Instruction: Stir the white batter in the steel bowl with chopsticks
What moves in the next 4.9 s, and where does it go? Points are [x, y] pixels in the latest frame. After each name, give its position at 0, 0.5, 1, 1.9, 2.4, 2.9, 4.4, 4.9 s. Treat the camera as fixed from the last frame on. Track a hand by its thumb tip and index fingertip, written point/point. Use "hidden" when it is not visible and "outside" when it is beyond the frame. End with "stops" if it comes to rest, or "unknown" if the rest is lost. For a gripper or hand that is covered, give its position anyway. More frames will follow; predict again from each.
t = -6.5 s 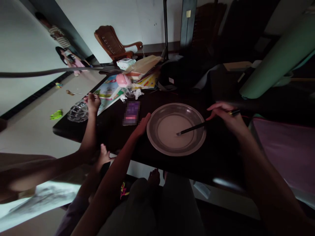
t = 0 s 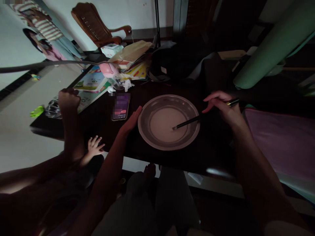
pair of black chopsticks: [205, 115] [195, 117] [204, 111] [195, 112] [209, 110] [198, 116] [194, 117] [200, 111]
left hand: [142, 105]/[149, 114] [142, 105]/[149, 114] [113, 95]/[121, 98] [143, 105]/[149, 110] [142, 105]/[146, 113] unknown
right hand: [207, 99]/[201, 100] [200, 104]/[196, 105] [206, 98]/[202, 100] [201, 103]/[197, 103] [208, 98]/[203, 99] [202, 102]/[198, 103] [201, 104]/[196, 105] [204, 101]/[199, 102]

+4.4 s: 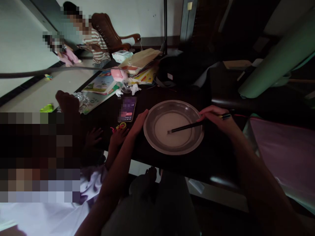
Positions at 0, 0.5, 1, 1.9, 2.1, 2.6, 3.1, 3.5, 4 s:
pair of black chopsticks: [199, 123] [206, 117] [210, 121] [198, 121] [212, 122] [199, 122] [206, 117] [209, 117] [205, 123]

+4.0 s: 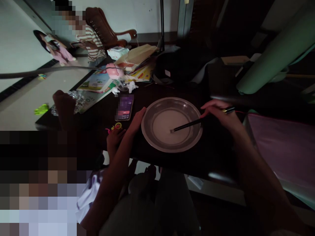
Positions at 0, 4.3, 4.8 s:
pair of black chopsticks: [203, 120] [197, 115] [209, 115]

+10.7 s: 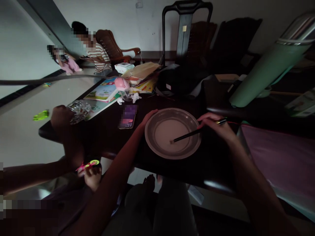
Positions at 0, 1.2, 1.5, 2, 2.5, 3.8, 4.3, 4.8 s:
pair of black chopsticks: [199, 130] [204, 130] [207, 121] [208, 123] [205, 127] [198, 130] [192, 126] [201, 122]
right hand: [202, 119]/[198, 120] [206, 116]/[202, 118] [211, 111]/[206, 113] [211, 112]/[205, 114] [208, 114]/[203, 117] [202, 118]/[197, 120] [198, 119]/[195, 121] [205, 114]/[201, 115]

